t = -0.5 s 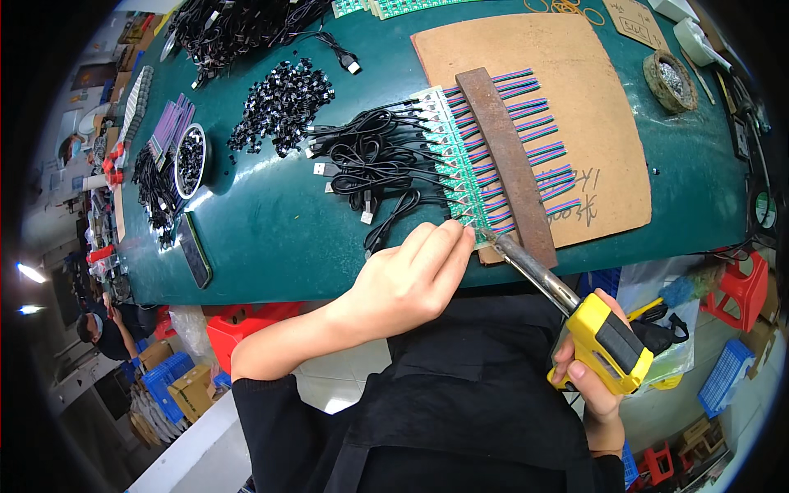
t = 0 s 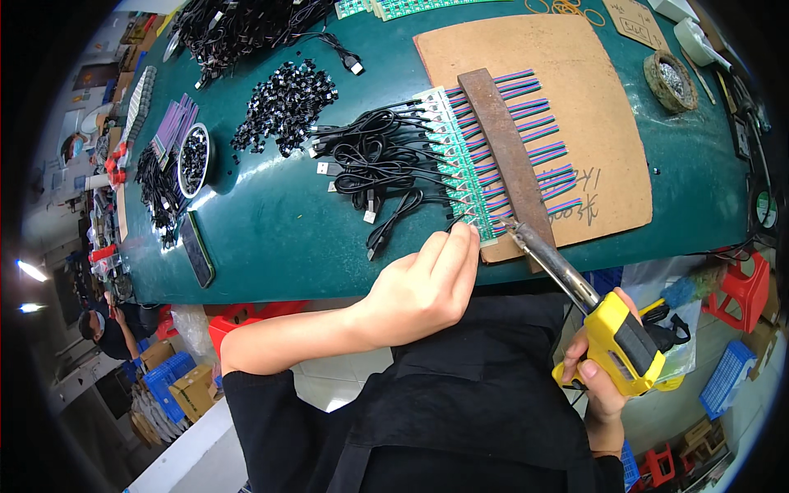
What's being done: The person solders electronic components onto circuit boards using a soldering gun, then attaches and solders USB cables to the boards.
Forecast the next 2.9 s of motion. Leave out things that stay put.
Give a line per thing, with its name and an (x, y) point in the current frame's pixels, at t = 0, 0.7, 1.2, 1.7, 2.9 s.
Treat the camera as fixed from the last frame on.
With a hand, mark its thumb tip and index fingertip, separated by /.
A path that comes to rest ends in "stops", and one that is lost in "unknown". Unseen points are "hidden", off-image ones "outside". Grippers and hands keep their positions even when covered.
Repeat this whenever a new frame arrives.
yellow soldering gun: (616, 335) (641, 303) (648, 287) (623, 268) (622, 309)
black bundled USB cable: (341, 52) (341, 52) (355, 62) hidden (431, 249)
left hand: (444, 262)/(467, 229) (457, 239)/(467, 218) (350, 29)/(322, 25) (541, 278)/(543, 285) (463, 235)/(461, 229)
right hand: (586, 363)/(610, 287) (616, 332)/(637, 251) (627, 325)/(640, 272) (577, 285)/(588, 260) (585, 325)/(632, 249)

